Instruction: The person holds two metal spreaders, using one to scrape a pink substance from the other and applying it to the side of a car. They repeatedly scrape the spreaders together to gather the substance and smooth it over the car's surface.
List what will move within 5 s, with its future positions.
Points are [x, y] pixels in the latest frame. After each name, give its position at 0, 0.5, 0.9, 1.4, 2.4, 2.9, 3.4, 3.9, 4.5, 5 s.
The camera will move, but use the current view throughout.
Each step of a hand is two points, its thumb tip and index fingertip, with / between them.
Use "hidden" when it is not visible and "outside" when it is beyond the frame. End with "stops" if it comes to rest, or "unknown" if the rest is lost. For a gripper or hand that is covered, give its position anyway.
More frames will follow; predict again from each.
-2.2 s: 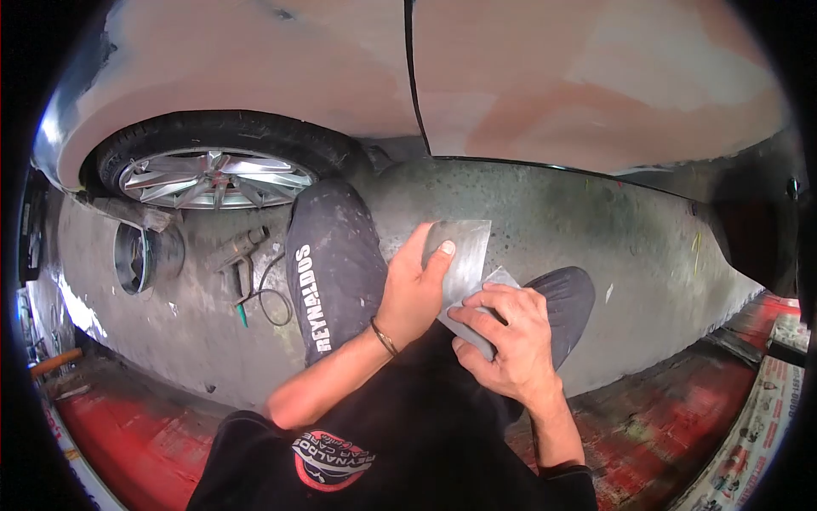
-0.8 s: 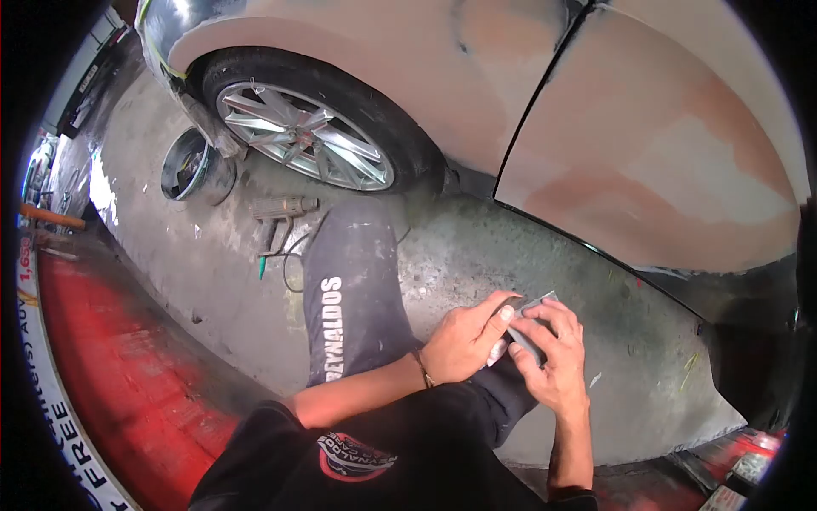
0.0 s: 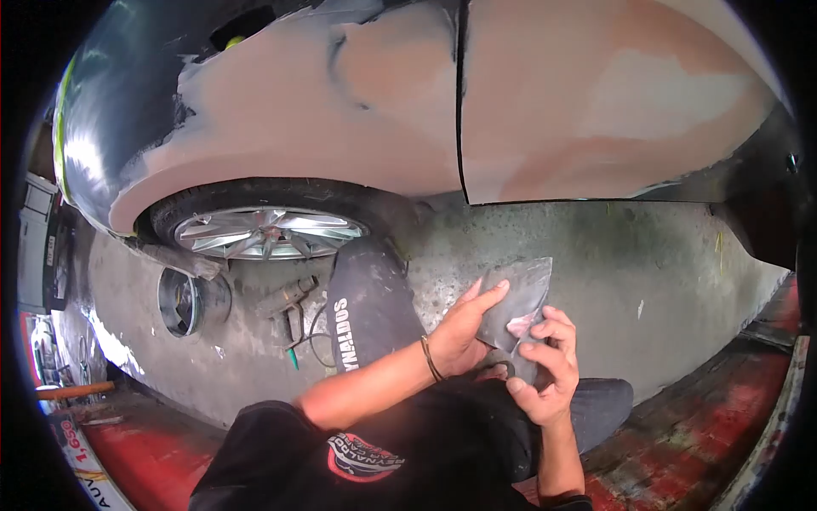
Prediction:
large metal spreader with pink filler: [514, 300] [454, 322] [351, 349] [284, 391] [445, 286] [444, 281] [433, 283] [460, 288] [453, 300] [466, 271]
small metal spreader: [527, 362] [561, 309] [400, 286] [373, 307] [475, 314] [502, 355] [541, 310] [491, 314] [529, 316] [518, 345]
left hand: [504, 282]/[517, 278] [436, 301]/[448, 281] [327, 332]/[345, 320] [255, 377]/[261, 347] [429, 288]/[440, 260] [431, 262]/[432, 238] [418, 265]/[424, 245] [450, 281]/[451, 261] [439, 286]/[439, 268] [445, 266]/[434, 241]
right hand: [506, 380]/[518, 351] [560, 333]/[555, 290] [398, 303]/[399, 203] [365, 334]/[349, 272] [463, 347]/[446, 319] [484, 387]/[485, 357] [526, 343]/[529, 318] [487, 346]/[485, 325] [518, 343]/[514, 315] [504, 379]/[496, 355]

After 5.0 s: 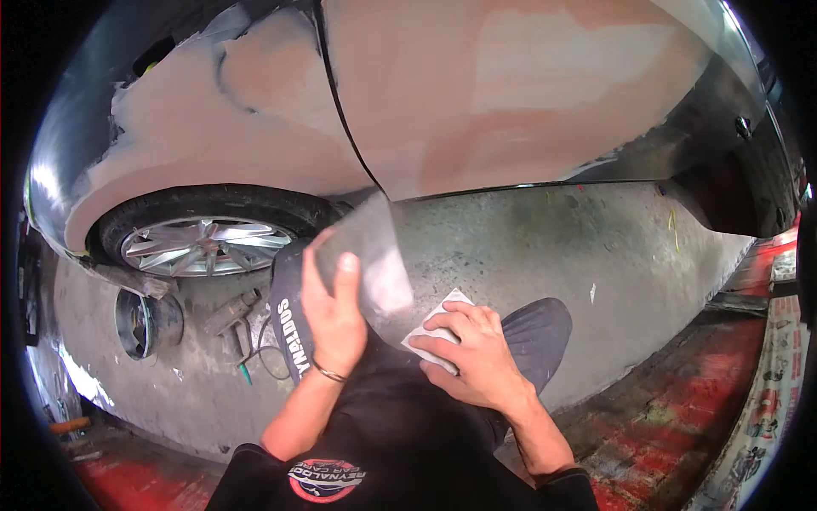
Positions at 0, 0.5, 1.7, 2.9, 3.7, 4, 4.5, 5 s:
large metal spreader with pink filler: [370, 259] [385, 324] [370, 300] [374, 303] [377, 292] [373, 302] [393, 285] [386, 309]
small metal spreader: [440, 333] [450, 338] [440, 309] [437, 305] [397, 341] [443, 312] [414, 333] [433, 332]
left hand: [346, 255]/[339, 233] [368, 303]/[385, 298] [356, 281]/[364, 267] [356, 281]/[369, 272] [366, 281]/[375, 267] [357, 284]/[369, 270] [379, 278]/[375, 260] [368, 289]/[378, 276]
right hand: [432, 369]/[416, 345] [449, 368]/[439, 343] [437, 341]/[422, 317] [438, 336]/[424, 312] [396, 374]/[380, 346] [439, 344]/[425, 317] [410, 364]/[392, 341] [426, 354]/[419, 327]

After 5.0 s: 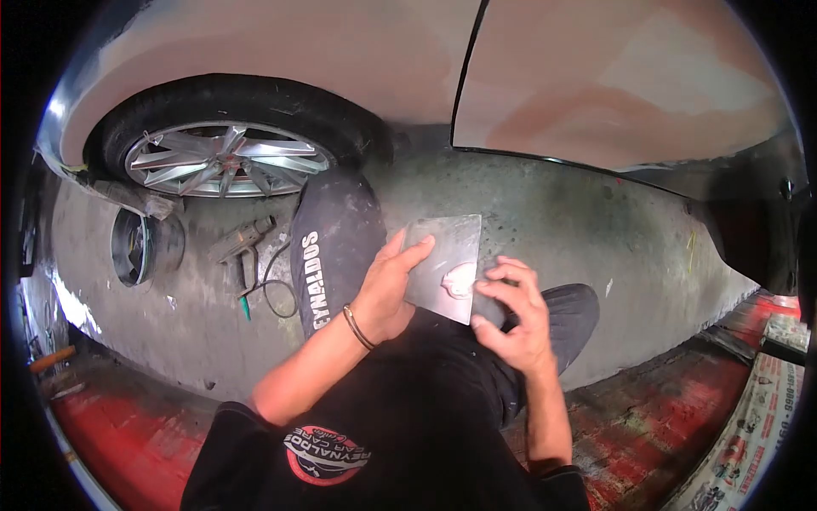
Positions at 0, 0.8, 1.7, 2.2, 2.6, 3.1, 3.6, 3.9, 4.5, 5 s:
large metal spreader with pink filler: [444, 264] [433, 243] [456, 194] [518, 315] [512, 254] [481, 335] [462, 344] [468, 331] [464, 346] [466, 329]
small metal spreader: [492, 299] [462, 299] [508, 278] [603, 207] [613, 150] [580, 126] [601, 140] [596, 115] [503, 156] [601, 140]
left hand: [430, 238]/[440, 225] [422, 224]/[433, 209] [456, 167]/[463, 156] [534, 293]/[550, 288] [530, 233]/[529, 220] [508, 337]/[511, 326] [485, 347]/[492, 337] [490, 334]/[498, 326] [487, 342]/[496, 345] [484, 335]/[496, 326]
right hand: [476, 322]/[480, 292] [452, 342]/[446, 314] [496, 320]/[490, 286] [646, 221]/[618, 186] [579, 163]/[607, 130] [545, 133]/[563, 106] [571, 165]/[584, 116] [582, 142]/[576, 89] [488, 164]/[481, 147] [578, 166]/[583, 115]

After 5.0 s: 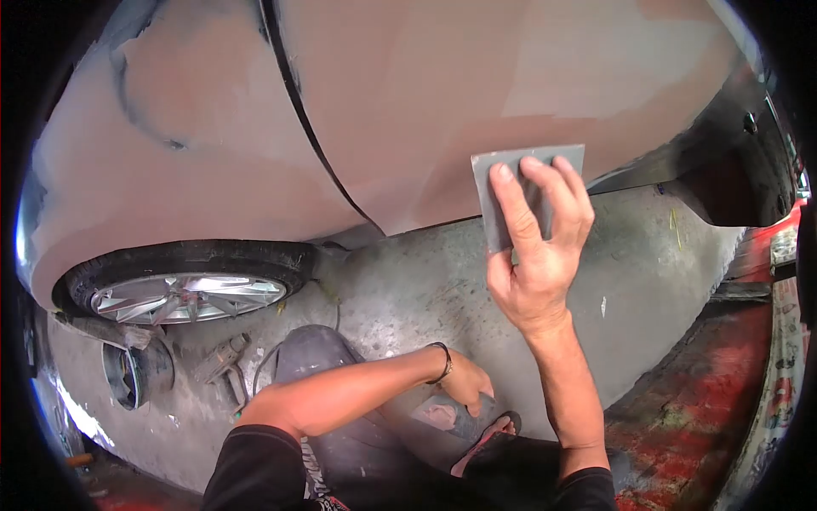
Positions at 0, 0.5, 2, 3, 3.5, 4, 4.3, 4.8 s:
large metal spreader with pink filler: [453, 414] [444, 426] [519, 290] [451, 355] [440, 362] [434, 390] [451, 385] [461, 375]
small metal spreader: [526, 194] [480, 190] [551, 335] [580, 210] [539, 173] [469, 237] [533, 218] [557, 161]
left hand: [472, 417]/[486, 400] [463, 428]/[477, 414] [515, 269]/[517, 267] [470, 345]/[474, 335] [448, 357]/[452, 345] [434, 389]/[443, 375] [468, 379]/[473, 371] [477, 373]/[478, 369]
right hand: [510, 232]/[490, 177] [468, 213]/[442, 179] [534, 357]/[544, 329] [570, 253]/[576, 197] [540, 205]/[527, 153] [466, 262]/[456, 230] [529, 252]/[522, 202] [563, 200]/[546, 135]

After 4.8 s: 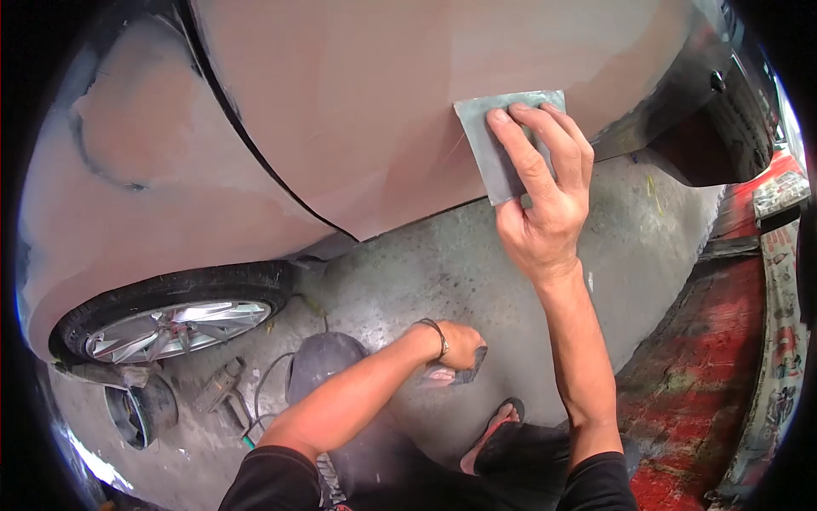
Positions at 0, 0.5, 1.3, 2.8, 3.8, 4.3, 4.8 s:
large metal spreader with pink filler: [453, 369] [451, 380] [461, 393] [459, 402] [449, 401] [448, 393] [439, 402]
small metal spreader: [512, 143] [454, 201] [558, 165] [531, 175] [475, 223] [465, 171] [434, 252]
left hand: [469, 365]/[469, 361] [447, 377]/[452, 372] [480, 389]/[484, 386] [477, 394]/[478, 393] [468, 392]/[470, 390] [466, 387]/[466, 387] [464, 392]/[469, 383]
right hand: [525, 181]/[495, 119] [457, 221]/[435, 194] [562, 200]/[548, 146] [537, 210]/[518, 157] [483, 254]/[459, 215] [482, 201]/[445, 152] [443, 274]/[420, 246]

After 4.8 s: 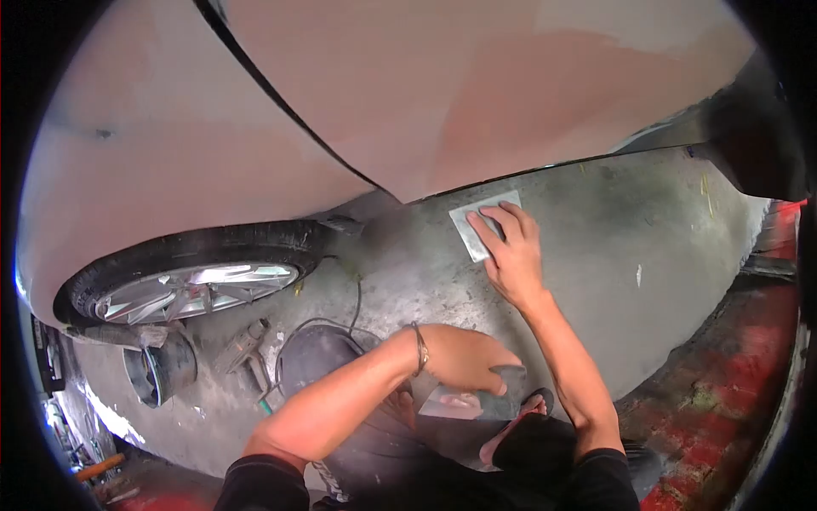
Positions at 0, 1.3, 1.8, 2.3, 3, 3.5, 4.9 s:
large metal spreader with pink filler: [472, 397] [624, 219] [573, 417] [568, 348] [340, 420] [382, 423] [405, 438]
small metal spreader: [486, 224] [665, 317] [632, 327] [678, 348] [678, 206] [639, 136] [647, 162]
left hand: [503, 391]/[508, 378] [600, 208]/[583, 164] [558, 430]/[532, 390] [567, 339]/[533, 267] [238, 490]/[194, 366] [312, 480]/[238, 350] [312, 505]/[263, 336]
right hand: [494, 249]/[471, 215] [679, 316]/[669, 296] [652, 316]/[631, 309] [677, 350]/[683, 360] [673, 240]/[686, 180] [635, 170]/[627, 115] [645, 196]/[643, 146]

